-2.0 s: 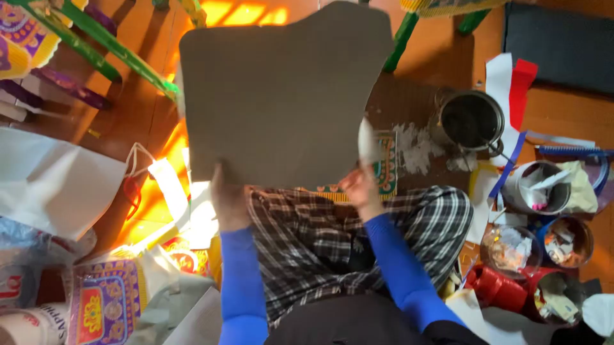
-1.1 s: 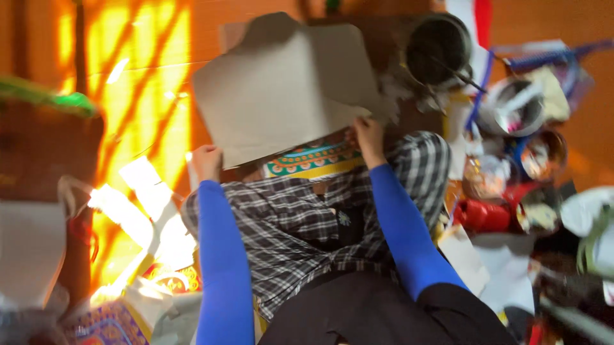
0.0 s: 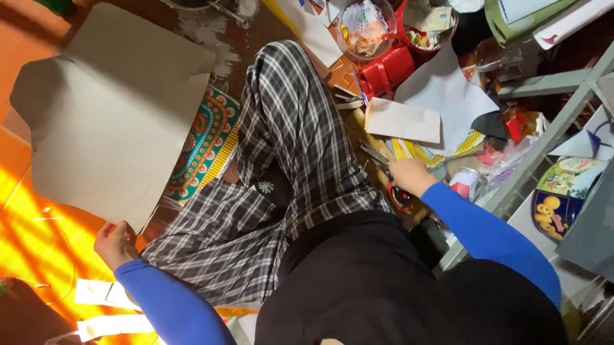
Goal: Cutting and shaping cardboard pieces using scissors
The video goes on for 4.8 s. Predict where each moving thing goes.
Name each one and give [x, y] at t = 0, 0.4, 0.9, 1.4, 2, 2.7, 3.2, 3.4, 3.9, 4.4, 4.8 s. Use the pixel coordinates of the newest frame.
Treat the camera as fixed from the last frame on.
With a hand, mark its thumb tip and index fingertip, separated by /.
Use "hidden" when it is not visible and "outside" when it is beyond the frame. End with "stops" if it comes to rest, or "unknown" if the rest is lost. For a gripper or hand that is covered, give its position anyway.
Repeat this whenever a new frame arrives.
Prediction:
large grey cardboard sheet: [115, 115] [110, 113] [117, 109] [131, 98] [106, 96] [101, 90] [101, 90] [93, 88] [85, 93] [75, 97] [69, 95]
red-handled scissors: [395, 187] [395, 187] [394, 175] [295, 191] [98, 223] [74, 193] [53, 201] [52, 205] [40, 207] [33, 189] [21, 174]
dark-handled scissors: [408, 167] [411, 153] [423, 139] hidden hidden hidden hidden hidden hidden hidden hidden
left hand: [122, 222]/[110, 219] [122, 222]/[111, 220] [140, 198]/[125, 184] [148, 167]/[141, 166] [140, 175]/[125, 173] [144, 177]/[119, 171] [149, 172]/[121, 165] [148, 174]/[120, 166] [144, 177]/[118, 168] [138, 175]/[110, 165] [137, 175]/[110, 165]
right hand: [399, 176]/[402, 169] [405, 157]/[407, 153] [415, 175]/[415, 156] unknown

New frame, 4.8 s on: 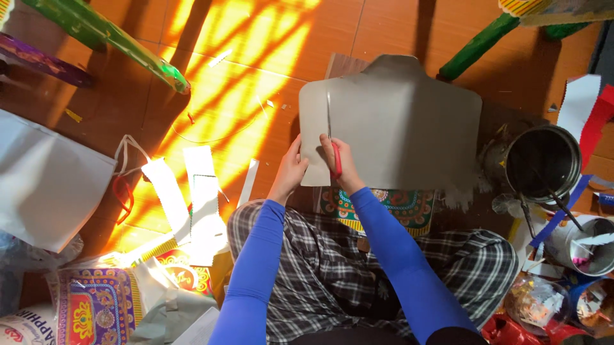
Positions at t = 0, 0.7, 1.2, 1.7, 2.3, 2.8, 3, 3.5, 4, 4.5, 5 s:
red-handled scissors: [332, 139] [367, 175] [337, 264] [326, 254] [318, 261] [321, 260] [316, 257] [323, 266] [315, 268] [310, 279] [337, 238]
cardboard strip with rounded corner: [315, 132] [303, 124] [271, 214] [233, 236] [230, 239] [221, 208] [241, 191] [292, 199] [266, 198] [271, 191] [315, 181]
left hand: [306, 161]/[302, 133] [315, 165]/[308, 144] [299, 214]/[300, 200] [279, 227]/[270, 210] [301, 234]/[281, 214] [295, 244]/[272, 219] [283, 243]/[246, 205] [289, 254]/[262, 210] [251, 190]/[238, 157] [259, 180]/[234, 153] [292, 159]/[297, 168]
right hand: [322, 132]/[324, 151] [343, 186]/[352, 171] [329, 258]/[326, 248] [327, 271]/[311, 251] [321, 287]/[304, 259] [309, 279]/[307, 273] [311, 280]/[305, 273] [314, 279]/[309, 272] [312, 282]/[308, 278] [302, 287]/[297, 290] [330, 250]/[332, 234]

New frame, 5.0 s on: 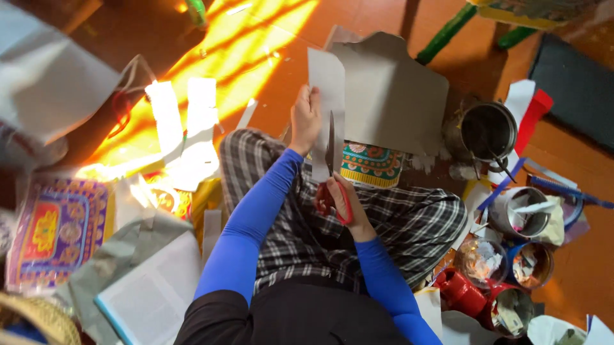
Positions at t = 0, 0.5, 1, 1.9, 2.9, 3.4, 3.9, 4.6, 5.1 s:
red-handled scissors: [332, 174] [336, 166] [335, 155] [360, 149] [415, 143] [407, 152] [386, 157] [347, 162] [351, 156]
cardboard strip with rounded corner: [327, 113] [336, 128] [334, 139] [343, 136] [370, 154] [329, 134] [308, 145] [280, 149] [280, 156]
pointed cardboard piece: hidden hidden hidden [320, 87] [277, 94] stops
left hand: [315, 87]/[314, 101] [330, 107]/[327, 120] [330, 119]/[327, 132] [319, 97]/[313, 107] [354, 161]/[365, 142] [358, 207]/[334, 211] [313, 162]/[302, 130] [270, 152]/[278, 126] [321, 174]/[312, 150]
right hand: [326, 178]/[326, 177] [334, 167]/[329, 167] [331, 152]/[327, 162] [353, 151]/[351, 156] [383, 158]/[400, 143] [382, 156]/[393, 143] [355, 163]/[372, 149] [324, 169]/[332, 157] [321, 166]/[333, 156]

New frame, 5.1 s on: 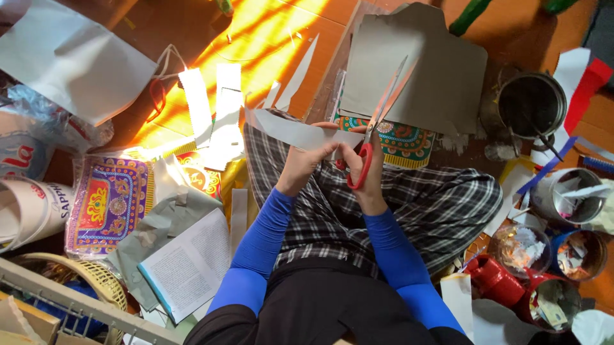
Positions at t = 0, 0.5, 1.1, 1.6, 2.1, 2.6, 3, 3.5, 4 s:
red-handled scissors: [370, 132] [336, 141] [341, 144] [337, 149] [337, 164] [327, 175] [323, 178] [329, 177] [337, 160]
cardboard strip with rounded corner: [302, 132] [283, 119] [289, 123] [309, 74] [313, 77] [293, 95] [302, 100] [310, 107] [320, 116]
left hand: [341, 148]/[332, 126] [332, 113]/[313, 94] [340, 120]/[323, 97] [323, 114]/[303, 82] [309, 124]/[305, 79] [282, 70]/[291, 64] [292, 81]/[315, 87] [301, 82]/[305, 100] [310, 83]/[315, 103]
right hand: [342, 142]/[353, 133] [327, 152]/[320, 144] [328, 154]/[325, 149] [327, 170]/[325, 161] [329, 175]/[327, 170] [322, 190]/[319, 185] [315, 182]/[309, 182] [314, 182]/[314, 178] [321, 171]/[322, 149]

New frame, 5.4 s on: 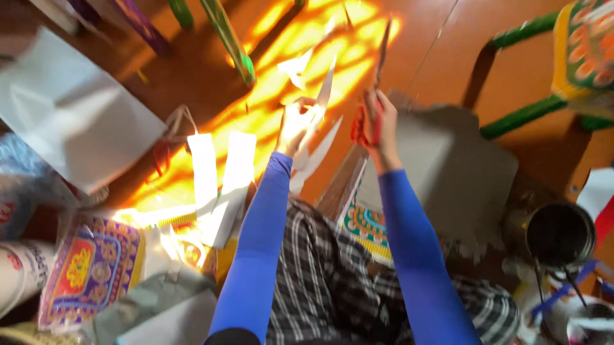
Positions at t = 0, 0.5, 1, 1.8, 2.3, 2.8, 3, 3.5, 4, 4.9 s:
large grey cardboard sheet: [446, 177] [446, 177] [446, 177] [446, 177] [446, 177] [446, 177] [446, 177] [449, 169] [446, 173] [436, 169]
red-handled scissors: [375, 96] [390, 225] [379, 220] [392, 215] [393, 207] [404, 240] [396, 248] [373, 236] [374, 241] [380, 238]
pointed cardboard piece: [317, 153] [327, 141] [313, 133] [174, 188] hidden hidden hidden hidden hidden hidden
pointed cardboard piece: [321, 96] [329, 135] [313, 131] [174, 176] hidden hidden hidden hidden hidden hidden
left hand: [320, 108]/[319, 103] [322, 147]/[317, 142] [309, 148]/[308, 137] [182, 171]/[180, 165] [200, 117]/[200, 115] [353, 176]/[346, 174] [343, 175]/[336, 170] [343, 181]/[343, 178] [346, 185]/[344, 185] [346, 178]/[346, 167]
right hand: [367, 88]/[362, 106] [381, 226]/[379, 234] [370, 221]/[371, 226] [388, 215]/[384, 221] [389, 209]/[386, 216] [396, 241]/[391, 242] [400, 247]/[382, 247] [383, 231]/[360, 237] [382, 233]/[361, 238] [384, 234]/[368, 238]

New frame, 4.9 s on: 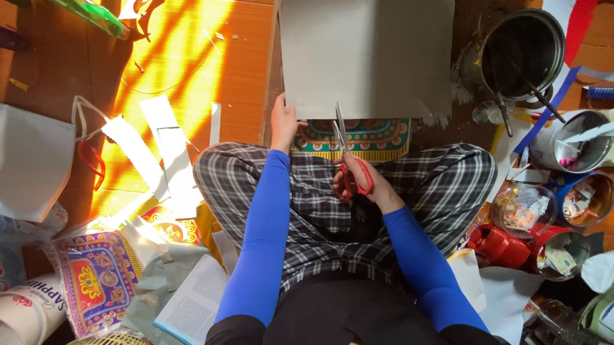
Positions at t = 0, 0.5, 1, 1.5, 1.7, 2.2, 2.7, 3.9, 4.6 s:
large grey cardboard sheet: [366, 53] [365, 54] [364, 60] [364, 57] [363, 57] [344, 55] [344, 63] [370, 65] [370, 65]
red-handled scissors: [346, 155] [348, 139] [318, 144] [321, 144] [322, 141] [322, 156] [314, 140] [304, 84] [345, 92]
straight cardboard strip: hidden hidden hidden hidden hidden hidden hidden [293, 93] [324, 79]
left hand: [292, 106]/[288, 93] [293, 110]/[290, 94] [299, 105]/[286, 92] [305, 108]/[289, 91] [305, 107]/[290, 91] [287, 79]/[267, 60] [285, 86]/[268, 66] [291, 90]/[277, 68] [308, 94]/[301, 80]
right hand: [347, 151]/[336, 160] [338, 142]/[340, 148] [315, 145]/[308, 151] [318, 142]/[312, 149] [317, 142]/[312, 151] [318, 156]/[312, 162] [310, 136]/[307, 151] [295, 78]/[300, 98] [333, 113]/[339, 95]

